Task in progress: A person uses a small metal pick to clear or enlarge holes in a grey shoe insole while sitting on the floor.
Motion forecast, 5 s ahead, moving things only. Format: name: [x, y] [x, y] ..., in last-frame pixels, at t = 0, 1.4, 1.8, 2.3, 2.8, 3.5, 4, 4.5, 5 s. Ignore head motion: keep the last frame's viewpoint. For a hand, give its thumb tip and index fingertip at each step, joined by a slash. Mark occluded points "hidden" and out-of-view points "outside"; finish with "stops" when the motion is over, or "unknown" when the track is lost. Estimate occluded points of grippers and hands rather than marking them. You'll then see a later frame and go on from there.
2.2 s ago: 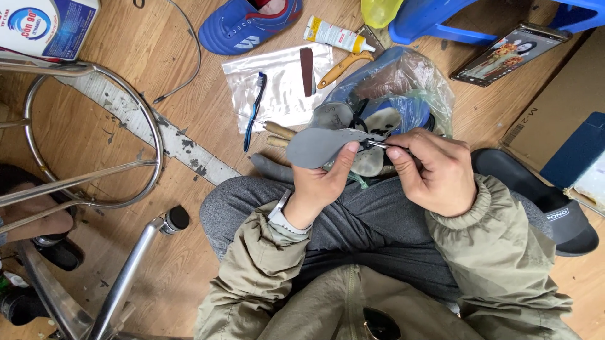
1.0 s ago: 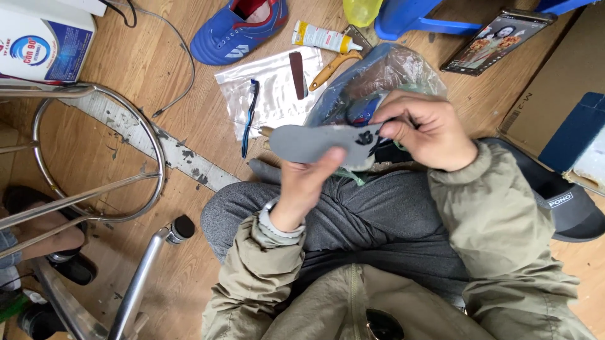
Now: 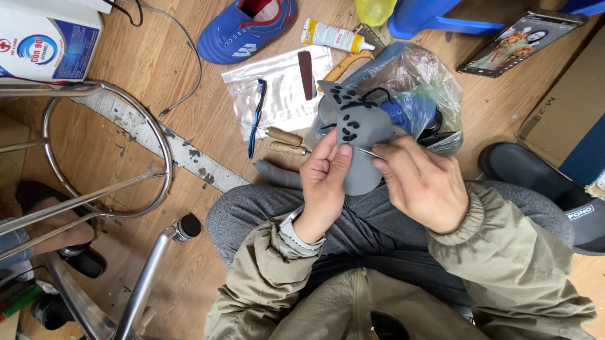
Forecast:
small metal pick: [372, 154] [363, 155] [360, 156] [356, 151] [355, 149] [356, 151] [360, 150] [360, 150] [366, 150]
right hand: [373, 157]/[370, 149] [366, 167]/[370, 159] [358, 162]/[357, 149] [362, 160]/[359, 144] [357, 157]/[356, 140] [375, 153]/[361, 157] [374, 148]/[366, 163] [370, 154]/[367, 156] [368, 153]/[371, 146]

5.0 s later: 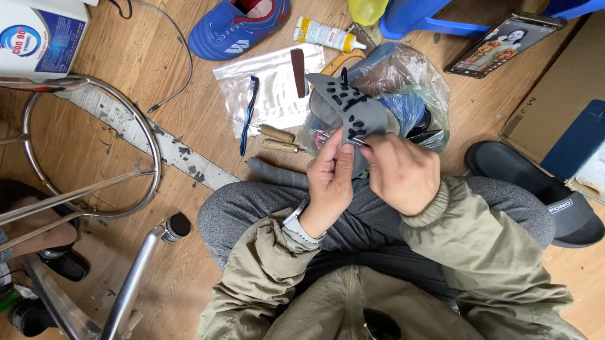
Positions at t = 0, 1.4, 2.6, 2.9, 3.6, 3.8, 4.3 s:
grey insole with black lacing: [357, 117] [338, 117] [334, 114] [335, 117] [331, 116] stops
small metal pick: [360, 143] [425, 118] [422, 92] hidden hidden hidden [358, 134]
left hand: [346, 147]/[347, 122] [328, 136]/[327, 113] [322, 129]/[324, 110] [322, 131]/[326, 114] [318, 131]/[322, 114] [317, 131]/[320, 115] [315, 131]/[316, 114]
right hand: [363, 146]/[365, 140] [411, 135]/[425, 132] [426, 104]/[431, 98] [449, 85]/[449, 74] [402, 113]/[411, 114] [404, 105]/[410, 106] [367, 145]/[359, 131]

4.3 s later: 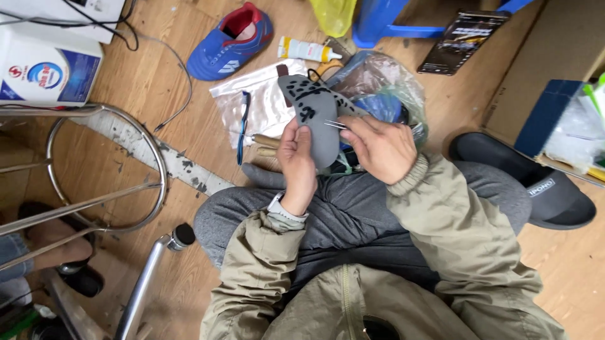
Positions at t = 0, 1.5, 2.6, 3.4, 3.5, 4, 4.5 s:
grey insole with black lacing: [314, 115] [327, 108] [326, 107] [334, 114] [337, 114] [358, 115] [358, 115]
grey Prowin insole with black lacing: [346, 108] [346, 108] [346, 108] [346, 108] [346, 108] [346, 108] [395, 74]
small metal pick: [337, 125] [331, 129] [330, 129] [351, 118] [369, 106] [385, 127] [399, 103]
left hand: [303, 128]/[303, 114] [318, 134]/[319, 117] [318, 135]/[318, 118] [318, 134]/[321, 118] [318, 135]/[324, 122] [331, 127]/[335, 111] [382, 74]/[381, 67]
right hand: [345, 134]/[338, 122] [341, 132]/[339, 148] [338, 132]/[342, 138] [358, 122]/[352, 133] [382, 111]/[365, 121] [391, 128]/[390, 136] [396, 110]/[401, 116]

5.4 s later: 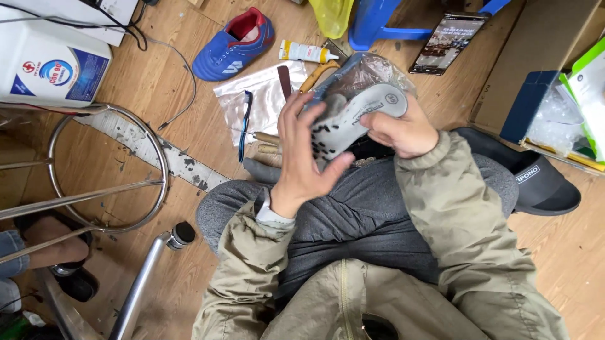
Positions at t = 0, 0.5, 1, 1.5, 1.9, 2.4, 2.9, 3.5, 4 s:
grey Prowin insole with black lacing: [354, 118] [317, 91] [319, 85] [319, 93] [322, 90] [317, 89] stops
left hand: [355, 151]/[326, 103] [304, 106]/[305, 92] [310, 106]/[307, 90] [306, 110]/[307, 96] [309, 108]/[311, 99] [304, 107]/[306, 96] [302, 109]/[305, 99] [304, 109]/[308, 101] [309, 107]/[312, 105]
right hand: [362, 120]/[369, 120] [349, 96]/[341, 93] [330, 97]/[323, 95] [330, 97]/[332, 99] [334, 101]/[332, 112] [328, 104]/[328, 102] [323, 107]/[321, 102] [320, 104]/[319, 104] [326, 106]/[321, 104]

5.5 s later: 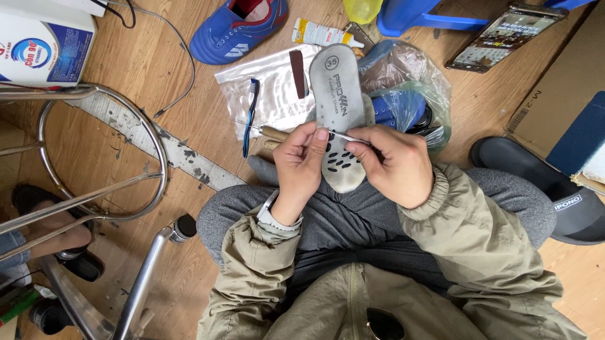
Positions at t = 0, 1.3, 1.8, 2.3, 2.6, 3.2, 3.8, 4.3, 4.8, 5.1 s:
grey Prowin insole with black lacing: [340, 115] [340, 128] [341, 128] [341, 128] [342, 132] [341, 134] [336, 132] [334, 134] [334, 130] [341, 131]
small metal pick: [345, 137] [347, 146] [350, 144] [343, 146] [343, 146] [340, 153] [341, 143] [335, 156] [338, 145] [334, 155]
left hand: [323, 130]/[331, 127] [325, 130]/[334, 136] [327, 132]/[337, 136] [327, 132]/[336, 130] [327, 133]/[334, 132] [332, 130]/[339, 127] [321, 129]/[326, 126] [323, 132]/[329, 127] [320, 138]/[327, 126] [325, 143]/[332, 132]
right hand: [350, 144]/[347, 138] [359, 144]/[363, 152] [363, 141]/[364, 154] [353, 144]/[357, 149] [356, 146]/[359, 150] [346, 151]/[351, 155] [352, 144]/[349, 138] [349, 159]/[343, 149] [350, 144]/[347, 133] [350, 154]/[344, 146]

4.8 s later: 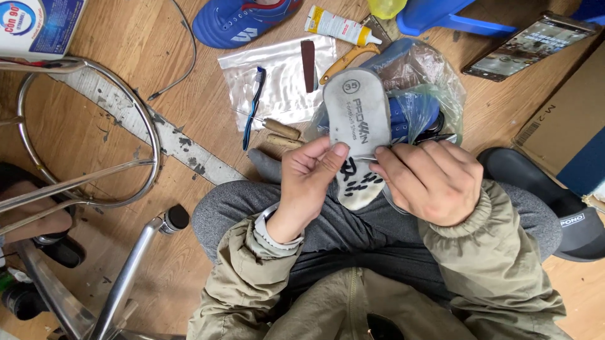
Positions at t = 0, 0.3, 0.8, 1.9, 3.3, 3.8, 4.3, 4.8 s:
grey Prowin insole with black lacing: [358, 140] [365, 141] [366, 142] [356, 142] [360, 135] [356, 127] [359, 126] [354, 128]
small metal pick: [366, 160] [361, 171] [366, 165] [403, 168] [400, 128] [375, 143] [364, 143] [361, 151]
left hand: [343, 147]/[350, 134] [347, 153]/[354, 140] [345, 159]/[353, 146] [337, 148]/[348, 136] [348, 134]/[346, 122] [341, 132]/[344, 122] stops
right hand: [380, 161]/[376, 147] [380, 172]/[372, 162] [377, 157]/[383, 150] [393, 168]/[394, 142] [408, 133]/[403, 122] [381, 149]/[382, 136] [375, 146]/[375, 141] [374, 148]/[374, 154]

